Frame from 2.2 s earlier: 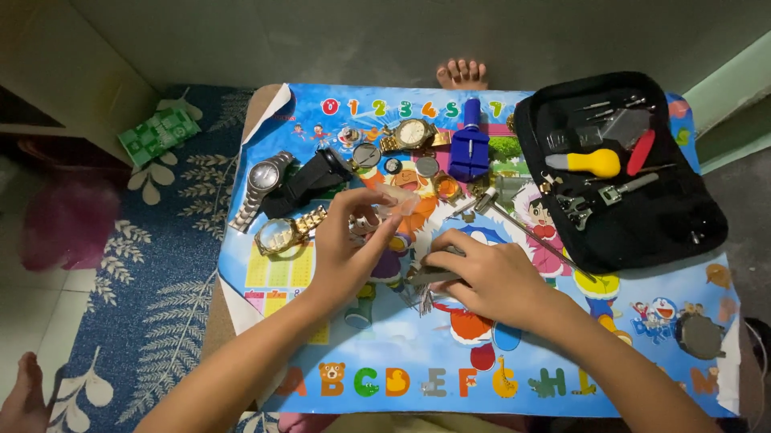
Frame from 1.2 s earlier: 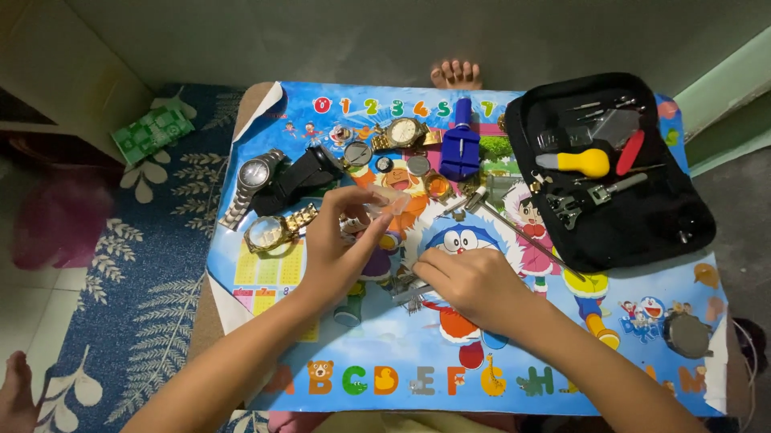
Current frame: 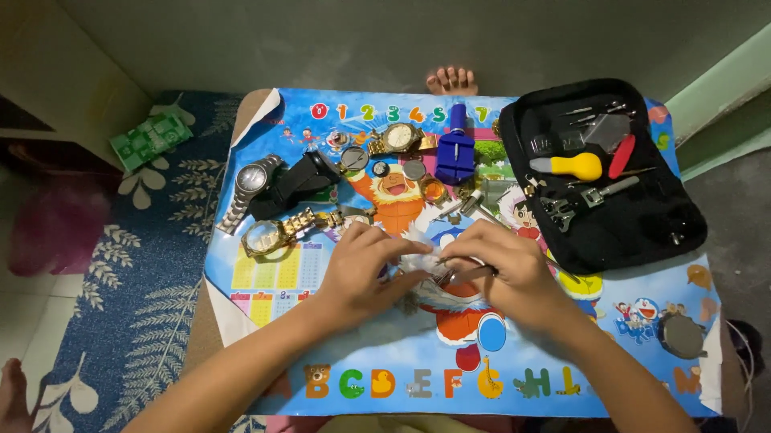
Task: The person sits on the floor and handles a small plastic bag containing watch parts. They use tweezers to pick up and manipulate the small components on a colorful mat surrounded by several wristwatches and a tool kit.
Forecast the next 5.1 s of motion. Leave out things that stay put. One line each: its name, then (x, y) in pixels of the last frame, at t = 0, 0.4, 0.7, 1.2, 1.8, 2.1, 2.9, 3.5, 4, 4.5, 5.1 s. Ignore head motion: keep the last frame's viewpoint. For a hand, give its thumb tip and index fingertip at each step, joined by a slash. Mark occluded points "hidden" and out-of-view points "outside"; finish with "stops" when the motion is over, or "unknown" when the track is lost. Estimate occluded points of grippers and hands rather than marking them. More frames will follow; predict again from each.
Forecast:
small clear plastic bag: (418, 263) (416, 265) (415, 265) (418, 264) (419, 251) (414, 236) (411, 231) (411, 240) (415, 252) (412, 248) (411, 245)
metal tweezers: (470, 273) (457, 289) (459, 286) (461, 288) (502, 272) (460, 282) (428, 287) (449, 261) (471, 252) (467, 248) (467, 247)
left hand: (429, 269)/(426, 243) (433, 267)/(428, 242) (431, 267)/(428, 242) (430, 266)/(424, 240) (421, 253)/(410, 231) (409, 239)/(392, 215) (407, 237)/(387, 210) (412, 245)/(395, 220) (422, 255)/(408, 233) (414, 253)/(402, 231) (414, 250)/(399, 221)
right hand: (448, 257)/(437, 258) (446, 265)/(436, 261) (442, 264)/(435, 259) (443, 262)/(436, 257) (460, 254)/(453, 251) (453, 307)/(444, 261) (442, 264)/(433, 256) (445, 249)/(441, 253) (441, 245)/(435, 245) (432, 248)/(431, 241) (431, 242)/(429, 240)

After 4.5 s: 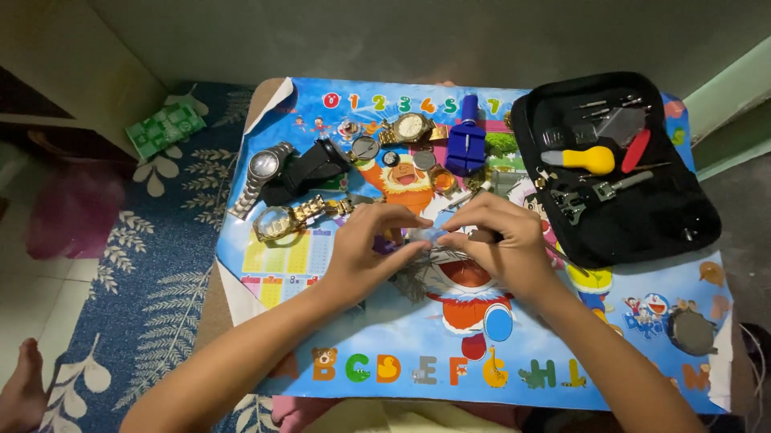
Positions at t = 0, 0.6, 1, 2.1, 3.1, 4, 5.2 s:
small clear plastic bag: (422, 236) (421, 233) (407, 214) (382, 194) (385, 201) (388, 207) (423, 253)
metal tweezers: (477, 237) (477, 236) (454, 294) (428, 280) (423, 285) (411, 296) (474, 257)
left hand: (423, 241)/(413, 219) (423, 238)/(409, 209) (406, 222)/(386, 194) (383, 197)/(360, 183) (387, 199)/(365, 187) (390, 206)/(374, 199) (436, 254)/(432, 234)
right hand: (442, 236)/(441, 230) (441, 230)/(439, 228) (421, 299)/(421, 266) (420, 299)/(418, 262) (454, 277)/(430, 270) (440, 265)/(425, 266) (452, 260)/(445, 259)

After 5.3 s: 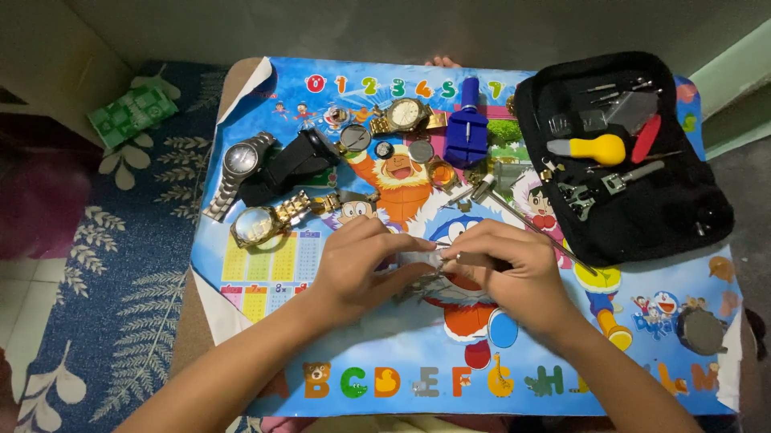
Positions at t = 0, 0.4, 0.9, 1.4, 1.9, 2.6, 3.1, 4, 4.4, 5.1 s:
small clear plastic bag: (419, 260) (424, 261) (426, 262) (420, 235) (418, 230) (415, 231) (415, 231) (415, 231) (418, 246) (418, 252)
metal tweezers: (475, 260) (472, 263) (470, 258) (460, 260) (432, 279) (416, 302) (401, 294) (392, 320) (456, 262) (472, 254)
left hand: (431, 260)/(427, 239) (431, 261)/(430, 241) (436, 263)/(430, 243) (414, 237)/(402, 217) (409, 237)/(394, 211) (407, 239)/(389, 213) (405, 237)/(391, 211) (409, 236)/(394, 212) (418, 250)/(406, 225) (426, 257)/(416, 232)
right hand: (449, 262)/(443, 263) (448, 256)/(444, 256) (449, 253)/(440, 256) (441, 296)/(447, 231) (433, 276)/(435, 259) (414, 303)/(418, 283) (425, 279)/(413, 280) (408, 272)/(403, 283) (447, 236)/(443, 250) (439, 245)/(437, 247)

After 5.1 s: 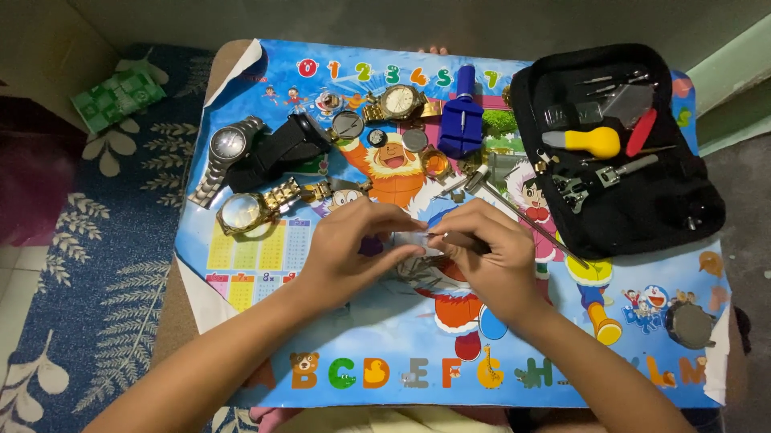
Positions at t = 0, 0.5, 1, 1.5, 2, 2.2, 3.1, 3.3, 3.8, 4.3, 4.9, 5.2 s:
small clear plastic bag: (412, 239) (410, 237) (417, 235) (418, 230) (415, 228) (413, 227) (418, 225) (421, 226) (419, 228) (403, 213) stops
metal tweezers: (466, 243) (462, 250) (511, 259) (461, 259) (415, 269) (411, 268) (516, 196) (520, 182) (535, 177) (563, 194) (537, 201) (519, 205)
left hand: (421, 245)/(411, 219) (416, 242)/(407, 217) (415, 239)/(403, 208) (412, 237)/(398, 207) (408, 234)/(396, 204) (404, 231)/(394, 202) (409, 232)/(413, 218) (422, 245)/(425, 219) (427, 257)/(421, 204) (410, 229)/(400, 197) (411, 224)/(404, 197) (413, 225)/(408, 199)
right hand: (434, 233)/(432, 235) (433, 229)/(422, 229) (471, 228)/(466, 225) (447, 288)/(451, 229) (422, 274)/(426, 267) (421, 269)/(430, 270) (511, 200)/(518, 194) (510, 207)/(524, 185) (501, 211)/(514, 173) (466, 222)/(472, 209) (466, 216)/(472, 219) (489, 222)/(479, 219)

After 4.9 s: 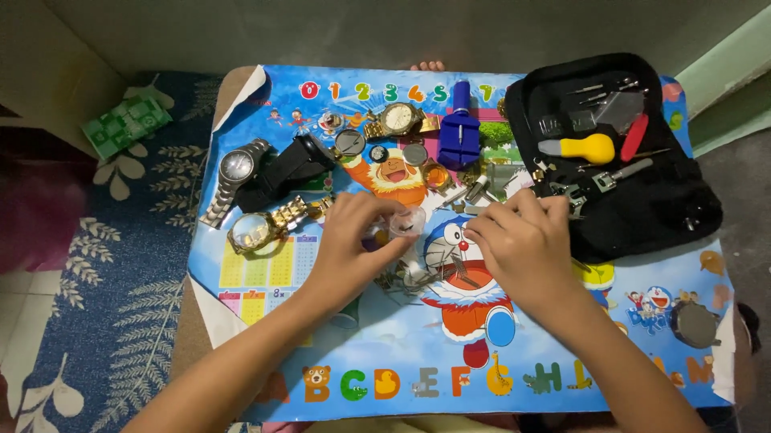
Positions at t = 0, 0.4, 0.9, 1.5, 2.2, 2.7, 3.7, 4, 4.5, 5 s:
small clear plastic bag: (406, 224) (409, 226) (416, 235) (414, 235) (413, 234) (411, 234) (410, 236) (425, 256) (432, 265) (423, 261)
metal tweezers: (538, 211) (522, 216) stops
left hand: (415, 237)/(407, 211) (417, 238)/(411, 212) (427, 247)/(424, 221) (425, 246)/(421, 221) (425, 244)/(420, 222) (421, 241)/(418, 222) (419, 247)/(417, 223) (430, 265)/(430, 239) (439, 273)/(439, 249) (432, 268)/(432, 245)
right hand: (468, 226)/(475, 228) (491, 231)/(481, 228) (449, 250)/(453, 245) (432, 293)/(429, 261) (443, 291)/(439, 255) (430, 289)/(427, 273) (456, 277)/(444, 281) (469, 262)/(461, 272) (451, 244)/(447, 254) (441, 251)/(426, 249)

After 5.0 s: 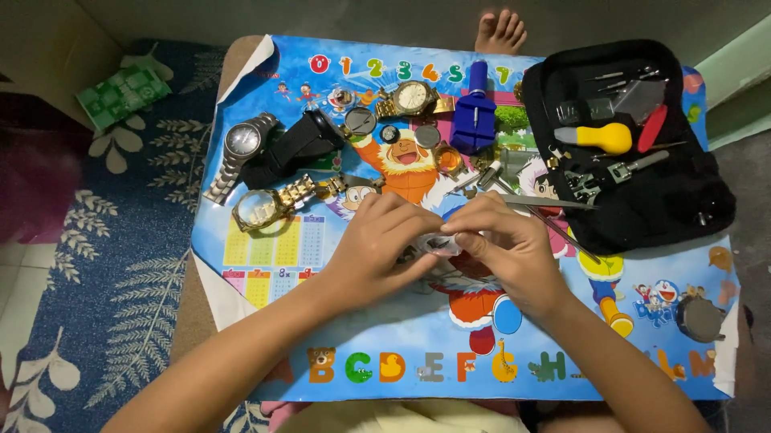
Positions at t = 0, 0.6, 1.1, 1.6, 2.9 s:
small clear plastic bag: (437, 244) (416, 224) (397, 209) (397, 204) (391, 201)
left hand: (447, 251)/(447, 229) (427, 229)/(429, 212) (410, 207)/(408, 194) (410, 206)/(409, 192) (407, 199)/(406, 189)
right hand: (456, 234)/(441, 233) (412, 296)/(422, 227) (398, 298)/(396, 288) (443, 291)/(432, 281) (466, 290)/(458, 272)

